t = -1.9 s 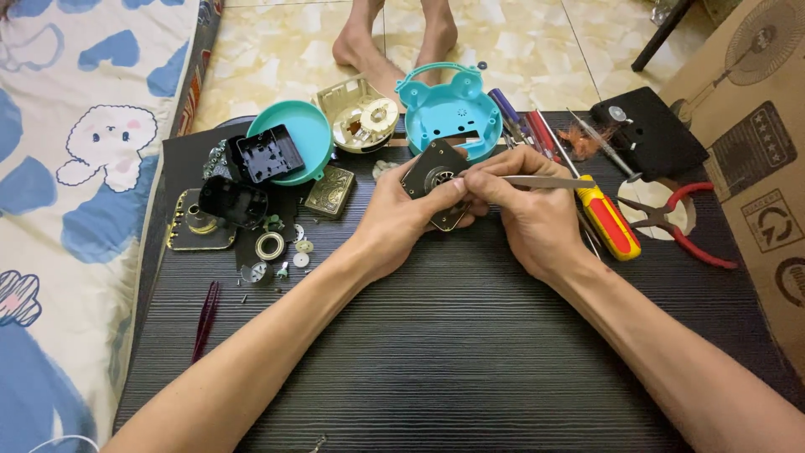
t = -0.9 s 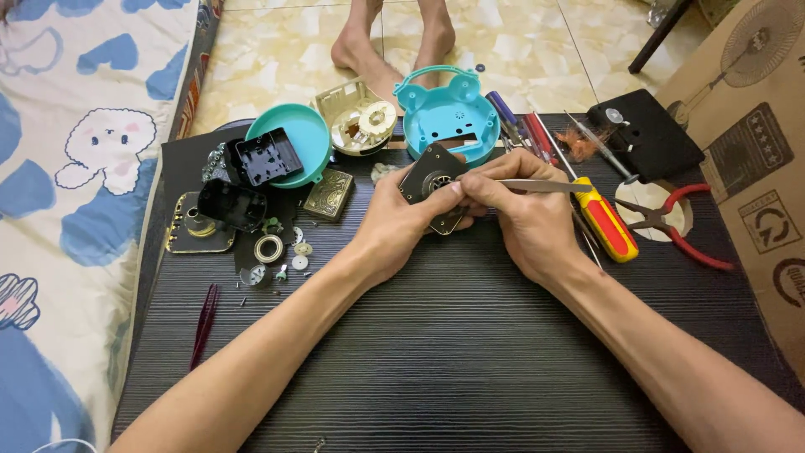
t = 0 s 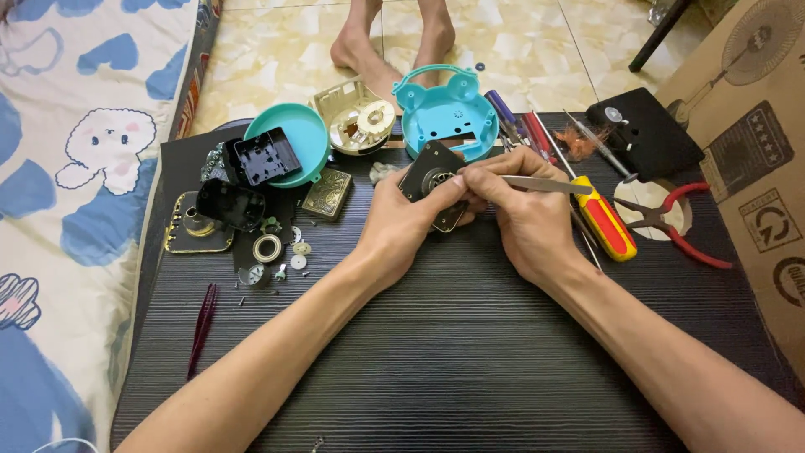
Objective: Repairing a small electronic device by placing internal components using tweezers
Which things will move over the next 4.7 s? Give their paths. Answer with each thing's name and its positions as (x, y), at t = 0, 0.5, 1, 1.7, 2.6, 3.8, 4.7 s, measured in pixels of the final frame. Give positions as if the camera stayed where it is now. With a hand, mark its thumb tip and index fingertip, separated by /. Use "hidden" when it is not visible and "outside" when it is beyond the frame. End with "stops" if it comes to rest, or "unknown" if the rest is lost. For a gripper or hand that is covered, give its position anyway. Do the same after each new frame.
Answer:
left hand: (473, 182)/(464, 179) (477, 195)/(465, 177) (465, 188)/(444, 171) (464, 189)/(445, 176) (468, 183)/(444, 173) (458, 181)/(434, 168) (459, 187)/(439, 175)

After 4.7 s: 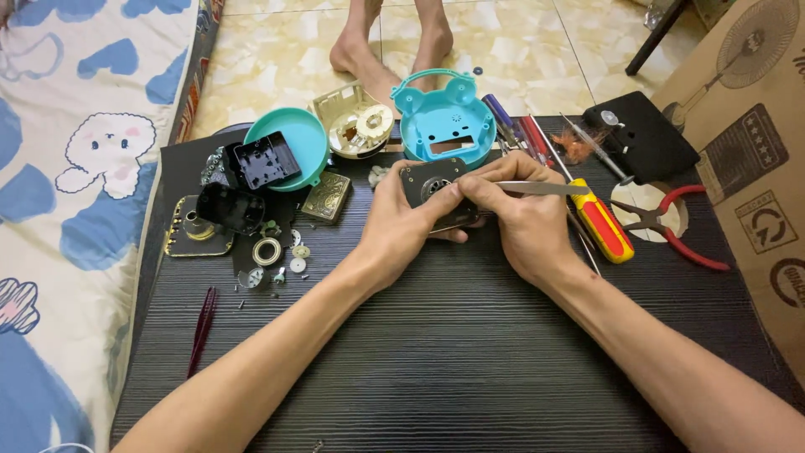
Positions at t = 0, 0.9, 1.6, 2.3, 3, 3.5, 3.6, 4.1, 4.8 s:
black square plate with metal ring: (439, 193) (440, 195) (434, 184) (433, 205) (435, 213) stops
silver metal tweezers: (523, 187) (535, 185) (517, 195) (515, 205) (506, 221) stops
left hand: (458, 186)/(438, 174) (455, 180)/(438, 165) (439, 161)/(429, 139) (439, 180)/(429, 162) (430, 180)/(422, 180) stops
right hand: (463, 183)/(476, 191) (469, 175)/(488, 180) (455, 205)/(475, 186) (459, 216)/(474, 207) (452, 225)/(464, 223) stops

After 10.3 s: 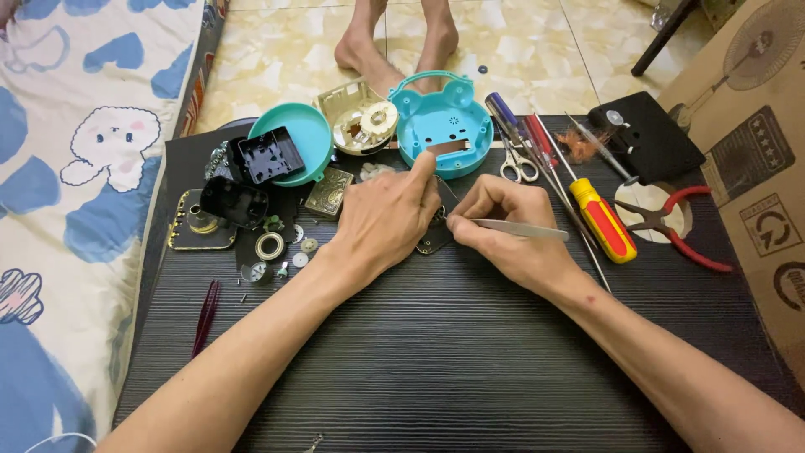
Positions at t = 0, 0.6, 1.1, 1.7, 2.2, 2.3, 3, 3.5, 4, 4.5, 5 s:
silver metal tweezers: (507, 226) (508, 223) (508, 223) (506, 227) (509, 220) (510, 218) (508, 214) (512, 217) (510, 213) (506, 209) (505, 208)
left hand: (429, 183)/(423, 182) (430, 184)/(422, 183) (431, 184)/(424, 182) (432, 184)/(424, 183) (432, 184)/(423, 183) (431, 184)/(424, 182) (430, 185)/(425, 177) (434, 185)/(425, 181) (441, 177)/(425, 164) (443, 178)/(426, 181) (440, 179)/(426, 182)
right hand: (449, 224)/(464, 229) (449, 225)/(463, 230) (450, 223)/(465, 227) (448, 230)/(466, 234) (453, 222)/(464, 226) (453, 220)/(466, 224) (453, 219)/(467, 222) (454, 223)/(470, 225) (456, 223)/(472, 211) (452, 219)/(466, 211) (450, 219)/(463, 211)

